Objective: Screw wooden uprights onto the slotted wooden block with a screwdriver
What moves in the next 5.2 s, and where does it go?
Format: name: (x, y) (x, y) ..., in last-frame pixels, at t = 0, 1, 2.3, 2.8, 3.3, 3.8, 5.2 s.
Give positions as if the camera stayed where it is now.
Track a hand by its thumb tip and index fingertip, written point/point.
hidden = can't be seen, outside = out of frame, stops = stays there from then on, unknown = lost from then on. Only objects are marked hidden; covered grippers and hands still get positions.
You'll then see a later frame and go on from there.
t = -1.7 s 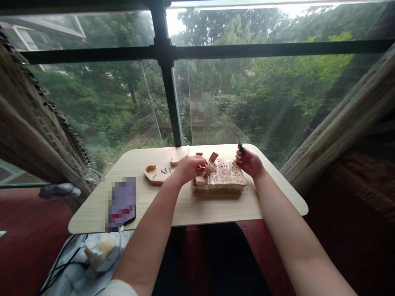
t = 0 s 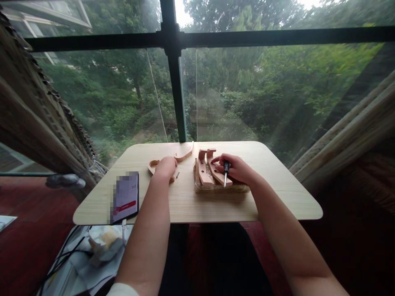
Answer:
black-handled screwdriver: (226, 171) (228, 170) (222, 156) (231, 157) (227, 161) (226, 164) (216, 165)
left hand: (177, 167)/(178, 166) (172, 166)/(175, 167) (210, 151)/(211, 150) (199, 155)/(208, 160) (207, 163)/(211, 160) (211, 160)/(211, 162) (213, 165)/(211, 161)
right hand: (215, 167)/(221, 167) (215, 167)/(220, 166) (208, 150)/(218, 149) (217, 159)/(223, 155) (216, 158)/(222, 155) (229, 162)/(217, 161) (215, 163)/(213, 164)

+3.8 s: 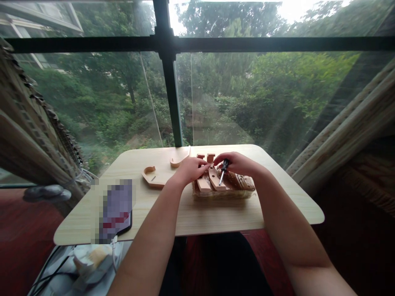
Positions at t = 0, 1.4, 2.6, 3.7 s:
black-handled screwdriver: (224, 169) (214, 171) (230, 145) (222, 153)
right hand: (227, 167)/(215, 166) (213, 168)/(211, 169) (230, 141)/(230, 143) (222, 149)/(222, 151)

